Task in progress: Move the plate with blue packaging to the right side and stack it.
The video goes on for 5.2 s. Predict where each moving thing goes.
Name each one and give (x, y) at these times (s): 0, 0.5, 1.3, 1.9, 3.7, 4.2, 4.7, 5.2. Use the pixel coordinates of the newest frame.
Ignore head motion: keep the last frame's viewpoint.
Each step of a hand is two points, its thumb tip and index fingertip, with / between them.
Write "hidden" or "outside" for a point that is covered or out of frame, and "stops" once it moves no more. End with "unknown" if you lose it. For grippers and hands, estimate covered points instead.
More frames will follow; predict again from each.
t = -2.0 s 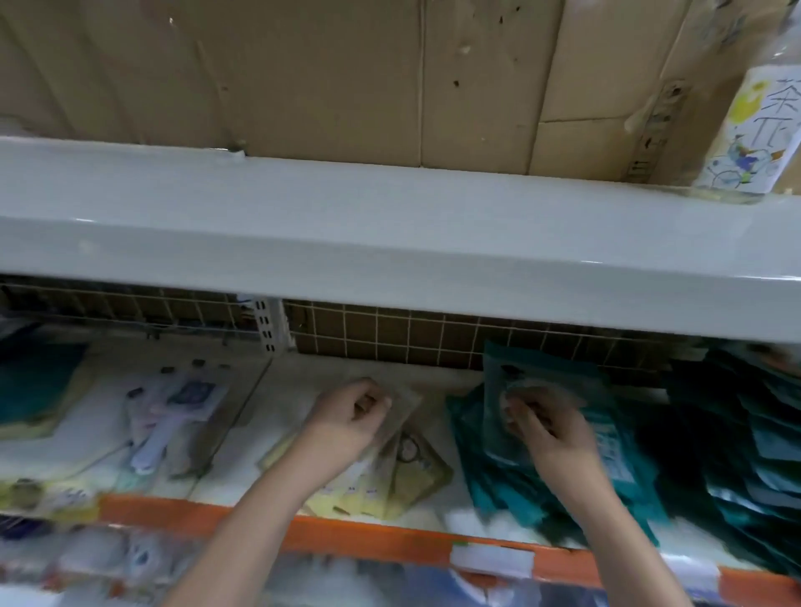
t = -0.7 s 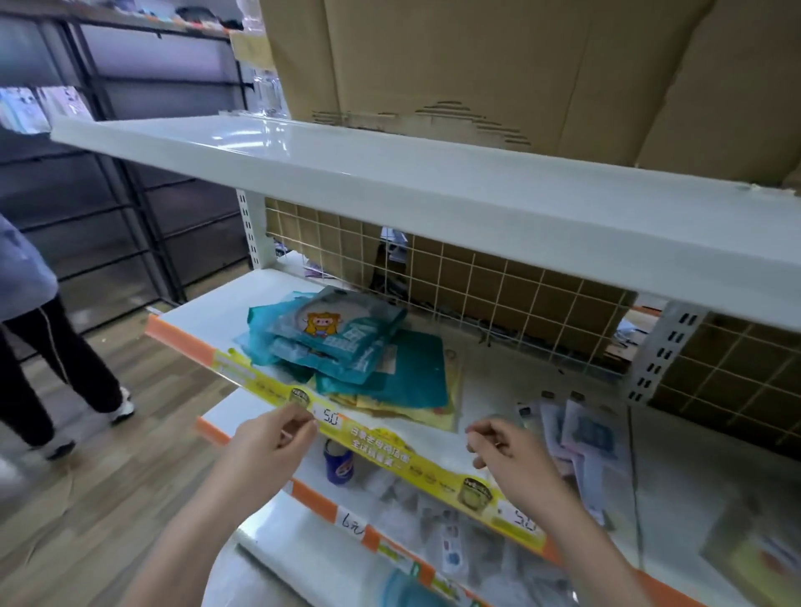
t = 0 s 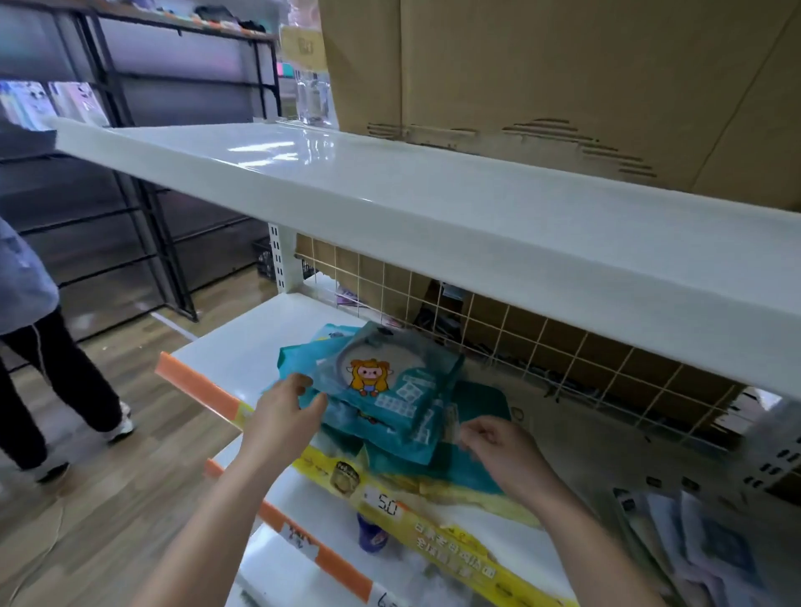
teal cartoon packet with grey-rimmed plate: (386, 374) (385, 370) (448, 416) (578, 504) hidden outside outside hidden
teal cartoon packet with dark-rimmed plate: (388, 428) (349, 407) (380, 386) (426, 376) hidden hidden outside outside
left hand: (322, 388)/(310, 375) (338, 378)/(334, 376) (376, 386)/(359, 379) (402, 365)/(402, 362) unknown
right hand: (458, 425)/(454, 436) (401, 384)/(432, 404) (469, 453)/(495, 449) (632, 583)/(651, 564) unknown

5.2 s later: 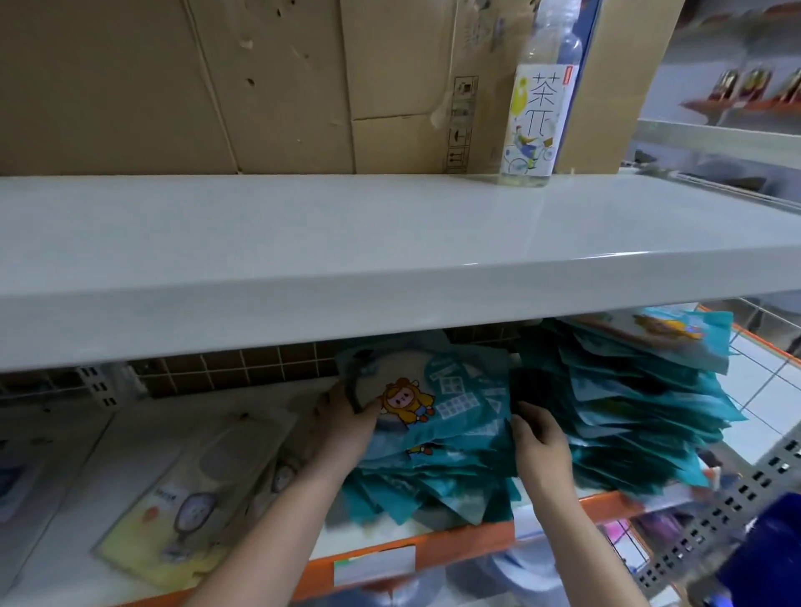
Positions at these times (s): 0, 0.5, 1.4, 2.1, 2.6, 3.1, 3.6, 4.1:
teal cartoon packet with dark-rimmed plate: (423, 394) (386, 394) hidden hidden hidden hidden hidden hidden
left hand: (377, 396)/(350, 382) (240, 417)/(243, 421) outside outside outside outside outside outside
right hand: (514, 417)/(514, 403) (426, 392)/(417, 388) outside outside outside outside outside outside

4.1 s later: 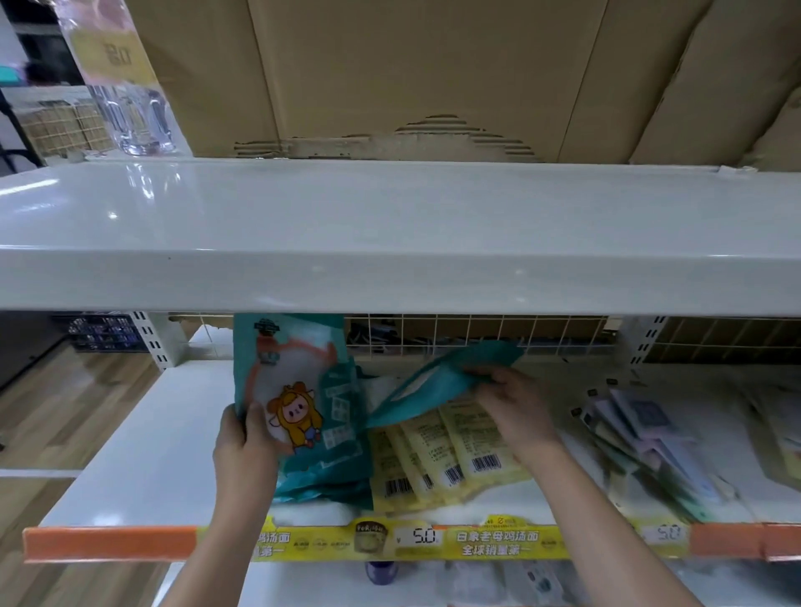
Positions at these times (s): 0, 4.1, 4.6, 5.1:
teal cartoon packet with pale yellow plate: (438, 382) outside hidden hidden
teal cartoon packet with orange-rimmed plate: (298, 394) outside outside outside
left hand: (255, 405)/(268, 410) outside outside outside
right hand: (464, 384)/(458, 370) outside outside outside

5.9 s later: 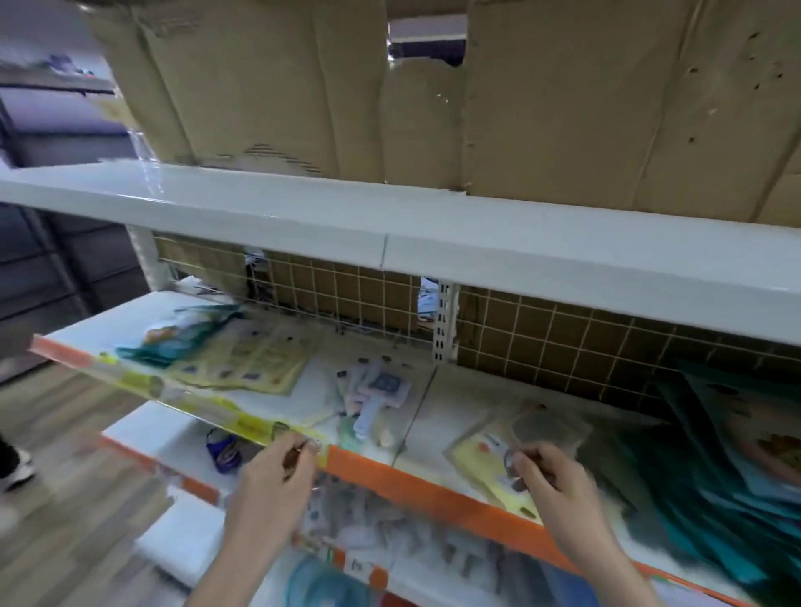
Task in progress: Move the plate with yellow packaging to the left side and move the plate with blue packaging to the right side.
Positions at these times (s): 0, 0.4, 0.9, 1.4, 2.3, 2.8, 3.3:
yellow packet with round white item: (278, 359) (278, 359) (278, 359) (278, 359) (275, 347) (270, 354) (259, 323)
left hand: (310, 446)/(317, 458) (125, 446)/(132, 455) (133, 380)/(144, 383) (147, 355)/(145, 353) (173, 331)/(144, 338) (171, 331)/(140, 334) (133, 318)/(133, 327)
right hand: (515, 454)/(508, 462) (341, 441)/(332, 444) (290, 377)/(284, 380) (276, 366)/(293, 370) (231, 368)/(287, 360) (255, 376)/(274, 366) (255, 338)/(254, 340)

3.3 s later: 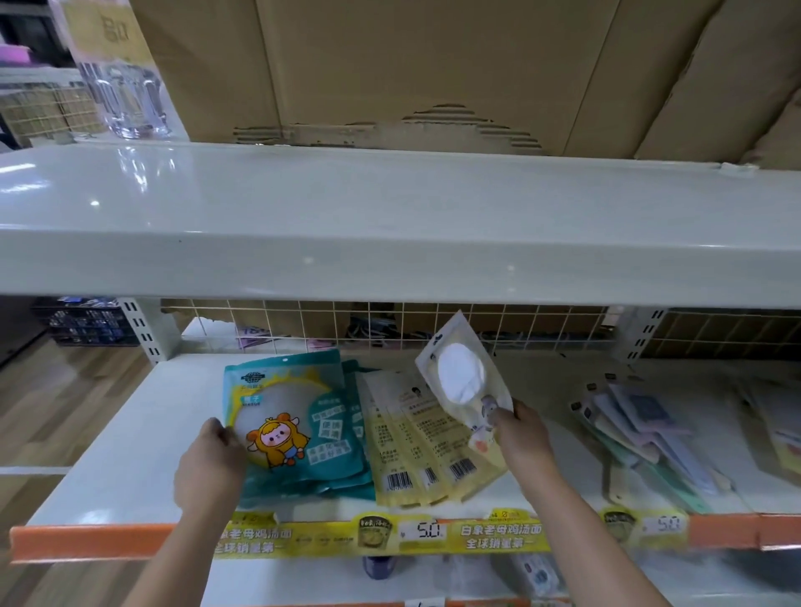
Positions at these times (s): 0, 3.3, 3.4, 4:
teal cartoon packet with yellow-rimmed plate: (290, 419) outside outside outside
yellow packet with round white item: (466, 382) outside stops
left hand: (220, 431)/(224, 446) outside outside outside
right hand: (492, 408)/(485, 410) outside outside outside

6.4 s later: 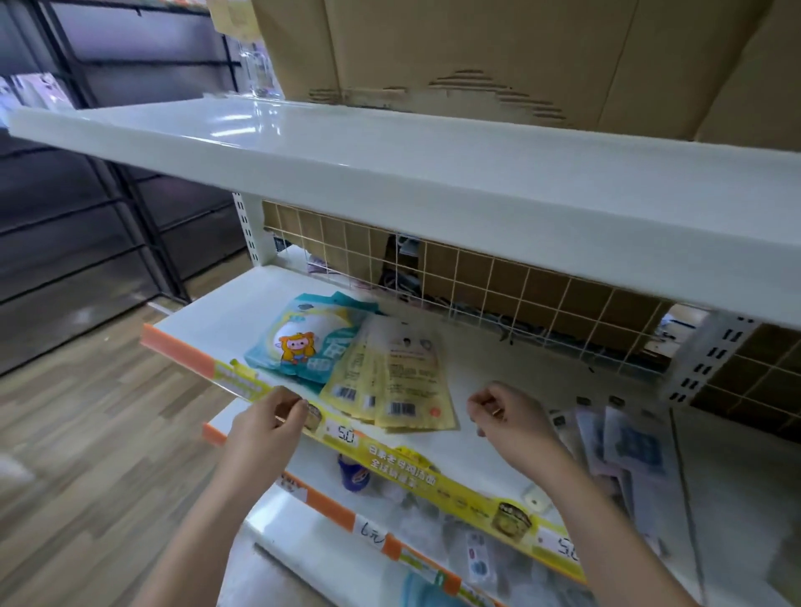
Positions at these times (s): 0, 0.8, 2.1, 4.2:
teal cartoon packet with yellow-rimmed plate: (307, 338) (317, 335) (348, 340) outside
yellow packet with round white item: (411, 373) (406, 370) (466, 384) outside
left hand: (301, 402)/(308, 408) (317, 336)/(279, 331) (319, 323)/(324, 317) outside
right hand: (469, 403)/(471, 412) (363, 405)/(418, 373) (471, 419)/(474, 416) outside

